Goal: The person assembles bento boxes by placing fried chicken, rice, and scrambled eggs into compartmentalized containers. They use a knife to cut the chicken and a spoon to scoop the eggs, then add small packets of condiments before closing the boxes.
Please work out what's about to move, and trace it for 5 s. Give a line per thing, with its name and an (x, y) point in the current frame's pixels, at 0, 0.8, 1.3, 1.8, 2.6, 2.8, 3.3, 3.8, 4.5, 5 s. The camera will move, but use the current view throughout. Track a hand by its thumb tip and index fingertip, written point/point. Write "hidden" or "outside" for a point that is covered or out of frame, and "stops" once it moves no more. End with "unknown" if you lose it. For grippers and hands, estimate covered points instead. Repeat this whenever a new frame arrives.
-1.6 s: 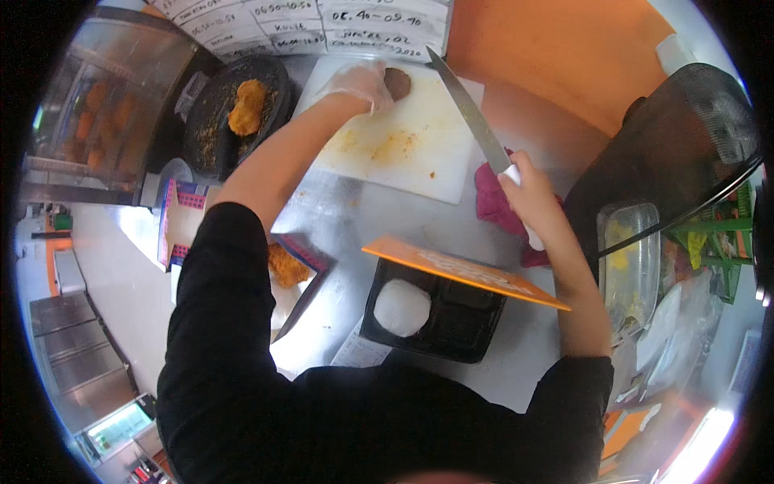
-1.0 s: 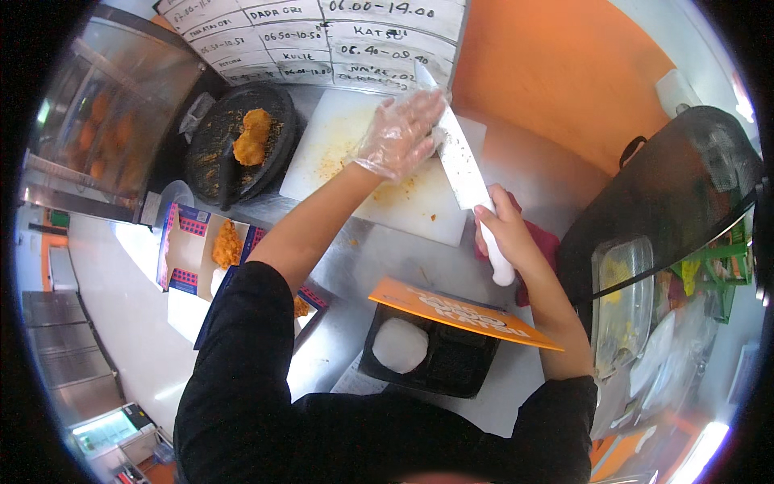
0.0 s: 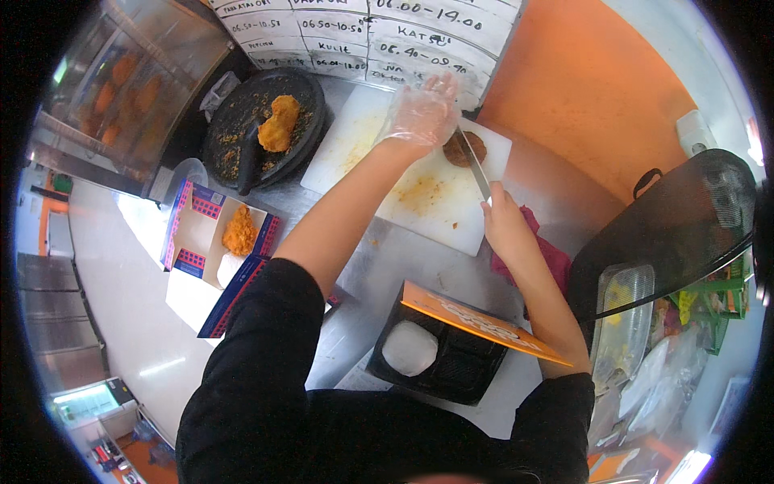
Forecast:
large knife with white handle: (479, 175) (485, 179) (488, 177) (490, 175) (491, 174) (479, 183) (474, 184) (518, 198) (502, 196) (502, 196)
round brown patty: (464, 149) (469, 154) (462, 155) (462, 155) (462, 155) (462, 155) (462, 155) (473, 166) (417, 148) (421, 122)
left hand: (451, 111)/(452, 79) (446, 146)/(442, 118) (437, 138)/(452, 112) (434, 125)/(457, 103) (432, 132)/(452, 110) (423, 126)/(445, 104) (415, 140)/(438, 117) (439, 170)/(483, 156) (421, 151)/(410, 133) (433, 123)/(435, 109)
right hand: (484, 204)/(491, 192) (494, 215)/(500, 200) (500, 206)/(504, 195) (500, 211)/(505, 200) (502, 210)/(509, 200) (489, 213)/(496, 203) (480, 215)/(487, 203) (523, 233)/(533, 223) (547, 262)/(547, 242) (496, 377)/(500, 369)

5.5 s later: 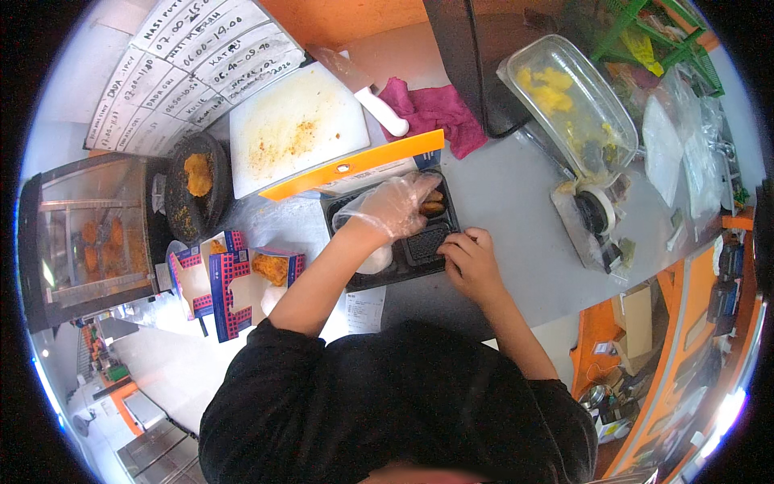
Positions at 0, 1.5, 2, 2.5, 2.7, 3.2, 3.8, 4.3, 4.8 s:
round brown patty: (431, 202) (420, 204) (420, 204) (428, 200) (430, 204) (350, 210) (366, 211) (345, 225) (345, 225)
golden fried chicken cutlet: (197, 174) (205, 134) (297, 131) (297, 131) (297, 131) (297, 131) (297, 131) (296, 129) (302, 113)
left hand: (417, 215)/(431, 186) (213, 138)/(207, 128) (256, 122)/(255, 95) (420, 210)/(405, 183) (422, 214)/(412, 198) (344, 221)/(346, 202) (362, 213)/(360, 198) (303, 152)/(274, 126) (319, 121)/(296, 115)
right hand: (449, 260)/(443, 250) (504, 178)/(502, 171) (503, 213)/(502, 207) (499, 213)/(497, 204) (499, 210)/(497, 200) (500, 202)/(499, 195) (411, 86)/(402, 84) (394, 124)/(386, 93) (409, 103)/(402, 90)

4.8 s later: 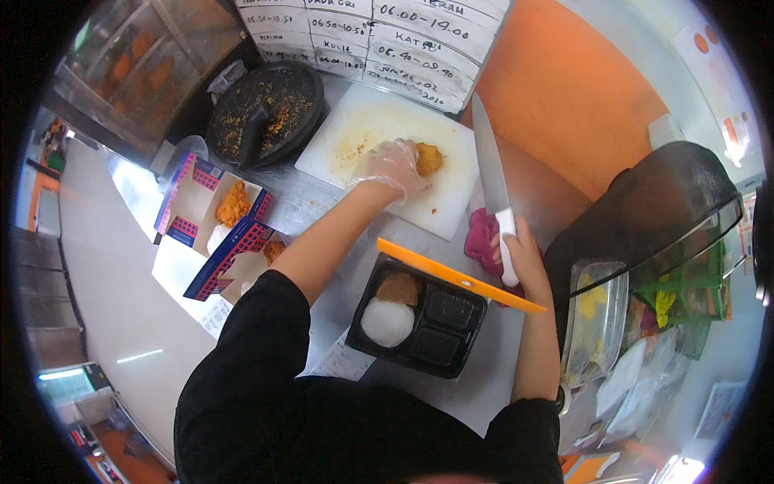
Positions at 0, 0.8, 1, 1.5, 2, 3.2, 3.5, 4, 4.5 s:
large knife with white handle: (496, 188) (430, 179) (433, 181) (444, 168) (440, 167) (420, 178) (421, 181) (473, 175) (476, 186)
golden fried chicken cutlet: (422, 159) (411, 159) (411, 159) (411, 159) (411, 159) (411, 159) (411, 159) (426, 158) (386, 124)
left hand: (424, 175)/(408, 148) (426, 111)/(429, 91) (428, 119)/(431, 105) (445, 110)/(449, 101) (437, 105)/(436, 99) (408, 114)/(404, 104) (404, 123)/(403, 108) (397, 172)/(452, 149) (386, 148)/(389, 115)
right hand: (504, 235)/(506, 217) (447, 217)/(448, 200) (447, 214)/(450, 196) (461, 203)/(464, 185) (458, 205)/(460, 186) (444, 213)/(446, 198) (442, 209)/(440, 195) (489, 214)/(495, 192) (458, 349)/(468, 339)

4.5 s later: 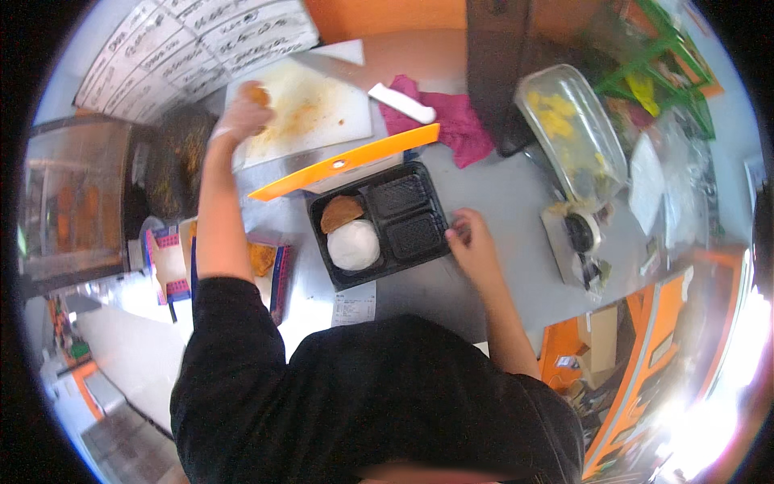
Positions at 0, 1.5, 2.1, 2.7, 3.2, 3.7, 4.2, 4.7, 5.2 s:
golden fried chicken cutlet: (254, 97) (411, 231) stops
metal measuring scoop: hidden (563, 152) (574, 137) (584, 178) (580, 177) (580, 133) (578, 131) (572, 177) (569, 170)
left hand: (271, 113)/(259, 89) (543, 144)/(527, 139) (540, 137)/(517, 127) (537, 137)/(511, 128) (534, 139)/(515, 128) (539, 140)/(518, 130) (540, 142)/(522, 131) (539, 139)/(513, 124) (569, 176)/(572, 142)
right hand: (451, 234)/(456, 219) (576, 177)/(571, 167) (582, 174)/(577, 167) (609, 205)/(599, 189) (594, 192)/(584, 178) (591, 167)/(585, 150) (595, 164)/(587, 148) (593, 183)/(586, 180) (593, 180)/(583, 178)

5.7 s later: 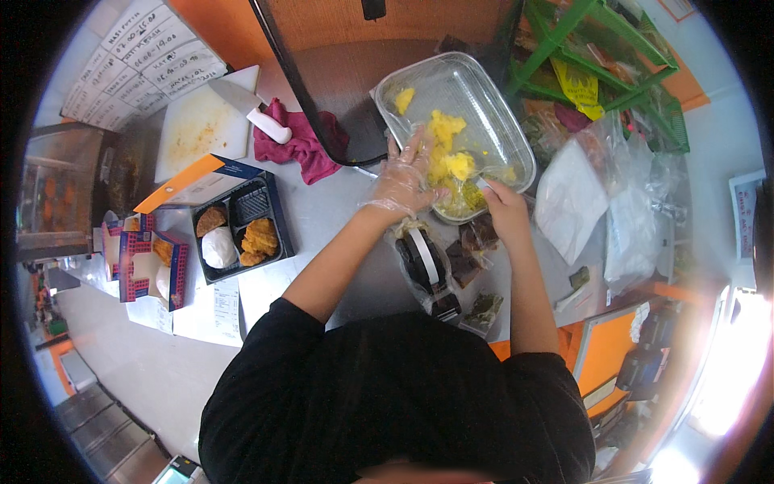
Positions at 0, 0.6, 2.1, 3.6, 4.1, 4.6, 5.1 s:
metal measuring scoop: (463, 168) (448, 171) (436, 196) (281, 179) (300, 166) (360, 148) (487, 193)
left hand: (447, 193)/(433, 136) (439, 191)/(432, 136) (437, 210)/(435, 157) (241, 225)/(241, 213) (242, 211)/(251, 191) (249, 206)/(270, 185) (297, 215)/(319, 199)
right hand: (486, 188)/(484, 179) (485, 180)/(471, 181) (466, 210)/(457, 207) (302, 210)/(282, 193) (312, 215)/(297, 192) (363, 212)/(377, 186) (509, 221)/(505, 209)

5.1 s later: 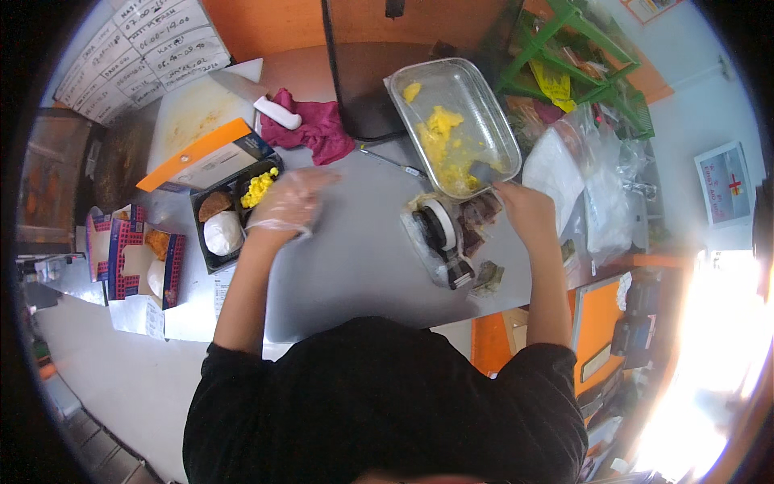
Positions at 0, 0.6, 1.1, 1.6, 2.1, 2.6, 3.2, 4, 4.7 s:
metal measuring scoop: (484, 173) (440, 184) (452, 155) (264, 174) (281, 175) (477, 135) (448, 175) stops
left hand: (312, 194)/(334, 178) (401, 196)/(423, 175) (231, 205)/(236, 175) (227, 230)/(231, 212) (235, 202)/(248, 184) (177, 244)/(179, 231) (210, 233)/(203, 224) (227, 355)/(214, 352) (270, 409)/(257, 404)
right hand: (505, 195)/(500, 186) (477, 181)/(467, 185) (486, 180)/(475, 173) (291, 194)/(277, 181) (314, 200)/(295, 187) (494, 185)/(488, 174) (646, 212)/(651, 204) (650, 233)/(652, 233) (551, 199)/(542, 191)

